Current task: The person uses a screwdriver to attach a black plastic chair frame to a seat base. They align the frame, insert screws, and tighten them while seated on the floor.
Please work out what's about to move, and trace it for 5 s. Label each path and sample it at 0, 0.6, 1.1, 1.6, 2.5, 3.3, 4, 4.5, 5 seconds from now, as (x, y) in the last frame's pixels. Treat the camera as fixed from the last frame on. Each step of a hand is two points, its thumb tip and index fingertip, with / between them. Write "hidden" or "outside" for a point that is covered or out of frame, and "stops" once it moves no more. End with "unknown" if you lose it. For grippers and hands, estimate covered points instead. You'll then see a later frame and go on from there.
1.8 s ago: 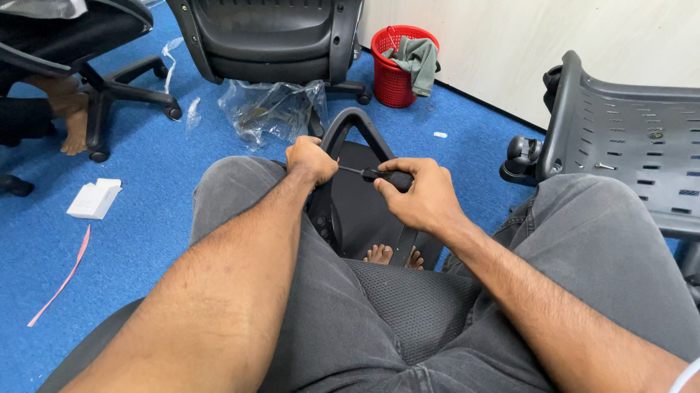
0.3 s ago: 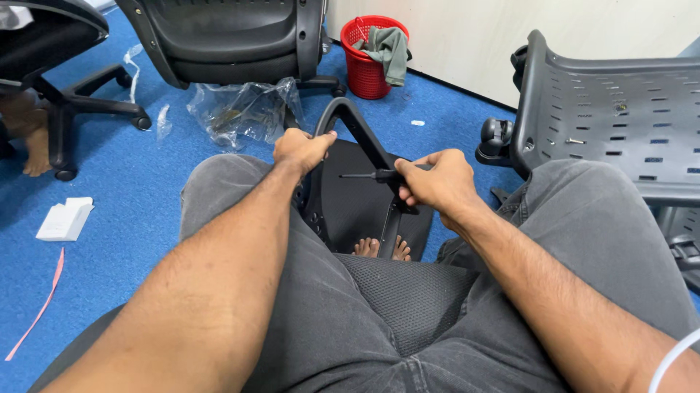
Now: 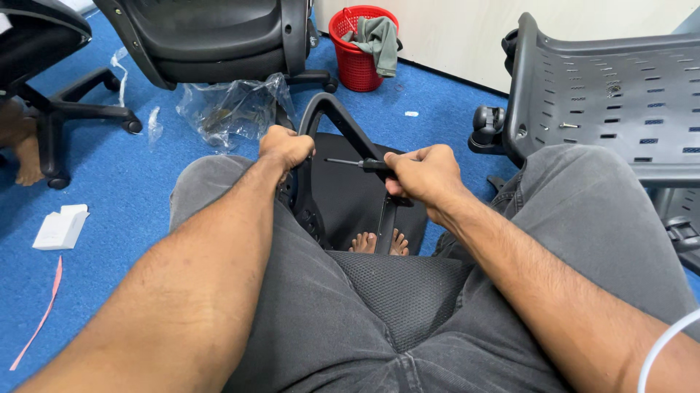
black-handled screwdriver: (371, 165) (350, 178) (348, 181) (348, 179) (351, 175) (366, 160) (431, 182) (439, 163) (581, 105)
black plastic armrest frame: (326, 122) (325, 123) (325, 123) (325, 123) (327, 121) (350, 113) (357, 105) (352, 105) (385, 109)
left hand: (312, 148)/(305, 146) (304, 156)/(290, 137) (306, 159)/(298, 148) (306, 159)/(297, 145) (308, 157)/(299, 146) (331, 152)/(327, 143) (336, 133)/(329, 128) (340, 133)/(322, 131) (368, 122)/(349, 127)
right hand: (390, 157)/(390, 172) (365, 173)/(356, 190) (362, 177)/(352, 196) (362, 174)/(353, 195) (366, 171)/(358, 190) (370, 165)/(387, 159) (440, 168)/(460, 190) (447, 158)/(444, 174) (542, 122)/(554, 126)

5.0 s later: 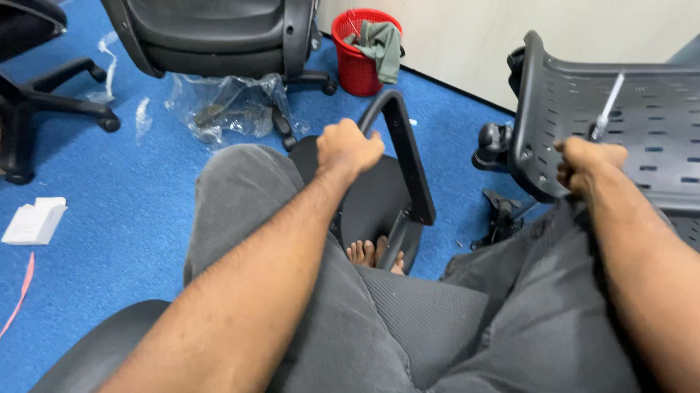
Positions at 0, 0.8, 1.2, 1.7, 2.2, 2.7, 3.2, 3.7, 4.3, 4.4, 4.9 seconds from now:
black-handled screwdriver: (598, 128) (569, 119) (517, 86) (409, 141) (396, 134) (397, 129) (403, 134) (391, 127) (374, 116) (373, 116) (383, 120)
black plastic armrest frame: (396, 120) (421, 122) (408, 120) (373, 113) (376, 110) (372, 108) (381, 113) (370, 76) (384, 77) (385, 76) (398, 89)
left hand: (378, 132)/(356, 136) (394, 138)/(376, 138) (383, 136)/(364, 132) (373, 158)/(360, 129) (368, 154)/(364, 149) (362, 148)/(360, 140) (351, 151)/(341, 110) (335, 123)/(336, 121) (343, 128)/(341, 122) (344, 127)/(341, 120) (353, 134)/(348, 124)
right hand: (555, 143)/(568, 147) (557, 144)/(579, 150) (501, 105)/(504, 119) (390, 151)/(393, 158) (375, 148)/(376, 158) (372, 147)/(370, 152) (381, 142)/(380, 155) (364, 141)/(362, 148) (352, 138)/(350, 144) (352, 137)/(352, 147) (359, 144)/(361, 155)

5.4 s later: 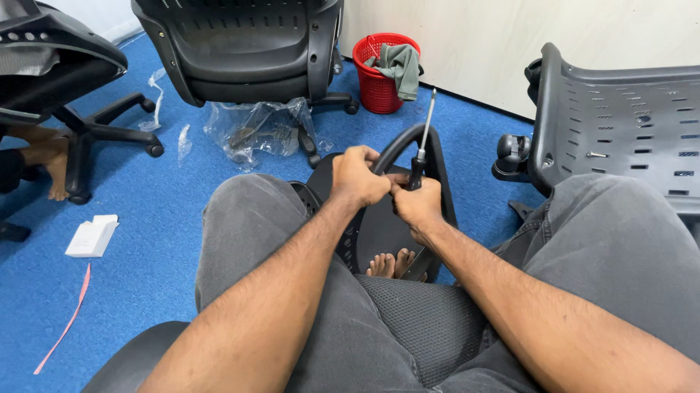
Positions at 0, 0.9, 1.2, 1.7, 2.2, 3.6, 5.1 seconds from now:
black-handled screwdriver: (419, 162) (427, 164) (434, 165) (412, 202) (407, 199) (467, 197) (484, 195)
black plastic armrest frame: (430, 147) (437, 147) (417, 140) (407, 140) (411, 139) (474, 136) (481, 139)
left hand: (404, 179)/(379, 167) (416, 183)/(384, 160) (385, 174)/(377, 154) (369, 171)/(365, 160) (373, 171)/(370, 160) (432, 165)/(427, 149) (455, 156)/(436, 159)
right hand: (387, 181)/(384, 181) (397, 184)/(393, 180) (411, 177)/(418, 195) (416, 215)/(418, 209) (409, 210)/(410, 212) (466, 195)/(460, 212) (493, 196)/(493, 217)

